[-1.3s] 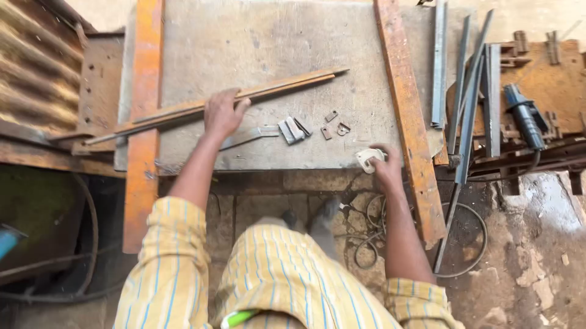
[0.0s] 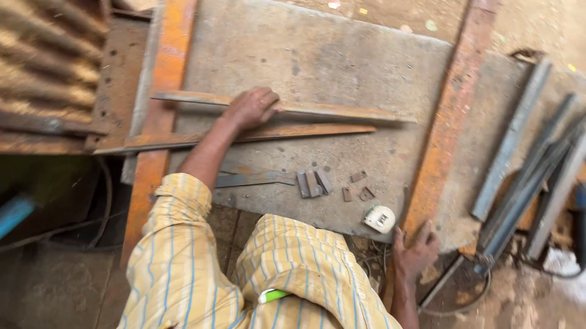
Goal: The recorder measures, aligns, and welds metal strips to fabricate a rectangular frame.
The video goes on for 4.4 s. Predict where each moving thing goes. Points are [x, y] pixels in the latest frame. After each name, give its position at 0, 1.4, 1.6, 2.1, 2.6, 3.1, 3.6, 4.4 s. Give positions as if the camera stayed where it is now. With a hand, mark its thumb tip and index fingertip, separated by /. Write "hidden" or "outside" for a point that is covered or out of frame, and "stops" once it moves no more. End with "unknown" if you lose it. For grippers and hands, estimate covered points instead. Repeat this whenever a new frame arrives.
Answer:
long grey steel strip: [284, 109] [306, 102] [298, 103] [292, 100] [291, 97] [292, 93] [294, 94] [297, 95]
short flat steel strip: [249, 181] [249, 181] [249, 181] [280, 207] [418, 197] [416, 143] [420, 139] [422, 142]
rusty orange steel beam: [446, 128] [407, 154] stops
left hand: [276, 108]/[276, 101] [299, 107]/[291, 97] [292, 106]/[288, 93] [360, 115]/[364, 92] [371, 107]/[376, 105] [374, 109]/[367, 110] [372, 108]/[366, 112] [414, 139]/[383, 110]
right hand: [397, 230]/[431, 222] [320, 211]/[317, 186] [280, 209]/[266, 187] [290, 217]/[287, 213] [391, 227]/[394, 218] [402, 172]/[404, 171] [403, 168]/[405, 168] [400, 168]/[405, 167]

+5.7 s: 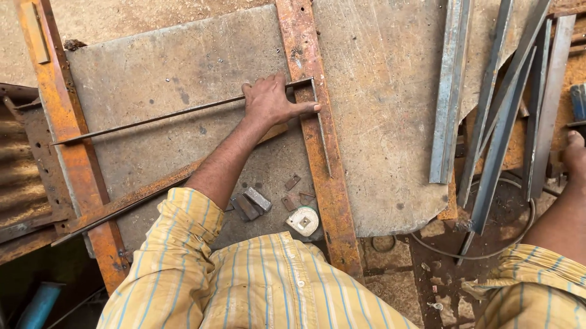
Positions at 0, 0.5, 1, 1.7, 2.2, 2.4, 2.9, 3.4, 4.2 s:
long grey steel strip: [185, 111] [182, 111] [175, 118] [166, 120] [169, 120] [171, 119] [167, 121] [169, 118] [173, 117]
short flat steel strip: [321, 128] [319, 127] [318, 133] [314, 135] [315, 136] [317, 138] [313, 138] [315, 136] [318, 132]
blue and black welding electrode holder: hidden hidden [575, 302] [369, 172] [373, 176] [375, 179] [365, 188] [366, 188] [383, 135]
left hand: [316, 113]/[280, 84] [315, 113]/[279, 81] [323, 114]/[288, 79] [324, 116]/[290, 77] [325, 115]/[290, 78] [324, 115]/[290, 79] [321, 113]/[293, 80] [323, 112]/[290, 78] [326, 111]/[295, 74]

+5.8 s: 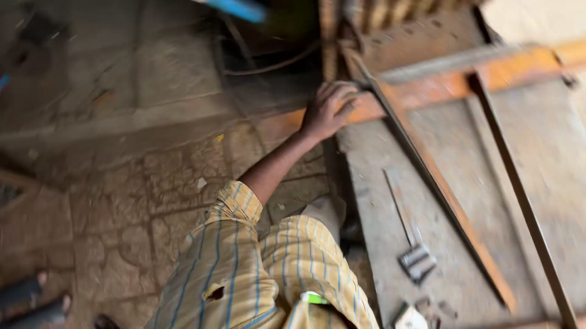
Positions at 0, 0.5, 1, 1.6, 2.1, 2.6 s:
metal try square: hidden hidden hidden [376, 183] [512, 326] [519, 290]
left hand: [357, 102]/[351, 89] [207, 17]/[203, 16] [254, 16]/[262, 11] [332, 173]/[342, 168] [524, 289]/[520, 285] outside/[515, 323]

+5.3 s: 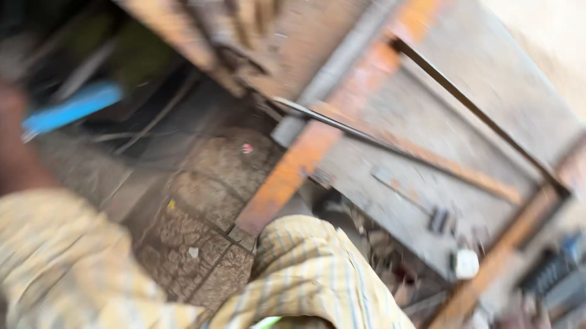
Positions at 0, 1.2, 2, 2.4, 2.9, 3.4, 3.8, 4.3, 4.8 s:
long rusty steel strip: [417, 153] [415, 189] [451, 198] [473, 204] [466, 208] [469, 206] [520, 222] [507, 226] [507, 226]
thin long metal bar: [371, 139] [312, 133] [333, 163] stops
white tape measure: [465, 263] [484, 286] [486, 278] [472, 279] stops
right hand: [492, 248]/[506, 241] [452, 274]/[475, 273] [471, 267]/[493, 268] [490, 270]/[499, 263] [491, 262]/[496, 254] [506, 267]/[507, 258] [436, 221]/[444, 203] [411, 205]/[415, 196] [390, 207]/[391, 189]

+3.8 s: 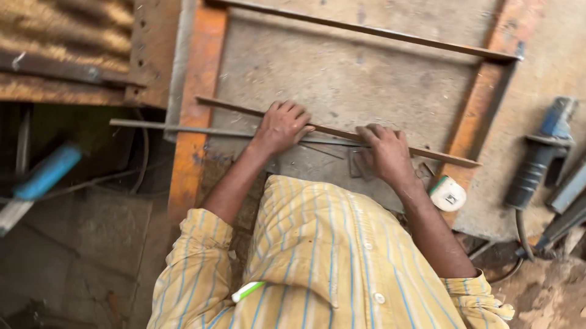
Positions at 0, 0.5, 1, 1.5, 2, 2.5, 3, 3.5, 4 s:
long rusty steel strip: [337, 133] [297, 148] [297, 148] [297, 148] [338, 147] [336, 143] [345, 125] [348, 119] [346, 119]
short flat steel strip: [320, 148] [320, 148] [297, 139] [300, 144] [217, 59] [212, 37] [224, 37] stops
blue and black welding electrode holder: [542, 154] [542, 154] [542, 154] [542, 154] [542, 154] [542, 154] [542, 154] [558, 131] [564, 130]
left hand: [311, 130]/[304, 120] [280, 143]/[291, 136] [276, 161]/[290, 157] [294, 152]/[296, 147] [218, 65]/[214, 62] [223, 54]/[218, 40] [333, 128]/[335, 92] [358, 123]/[360, 124] [348, 123]/[359, 121]
right hand: [361, 150]/[360, 127] [328, 146]/[325, 135] [320, 155]/[313, 136] [311, 153]/[305, 145] [324, 143]/[327, 132] [319, 133]/[321, 130] [330, 133]/[327, 121] [563, 141]/outside [535, 134]/[582, 134]

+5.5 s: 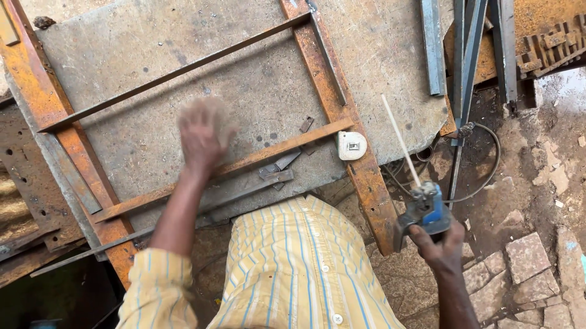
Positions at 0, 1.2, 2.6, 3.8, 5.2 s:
short flat steel strip: [329, 58] [336, 47] stops
blue and black welding electrode holder: [427, 215] [401, 213] [401, 213] [399, 217] [467, 183]
left hand: [237, 124]/[219, 106] [207, 61]/[195, 69] stops
right hand: [416, 226]/[421, 212] [390, 227]/[397, 207] [389, 225]/[397, 204] [392, 228]/[393, 207] [449, 190]/[456, 170]

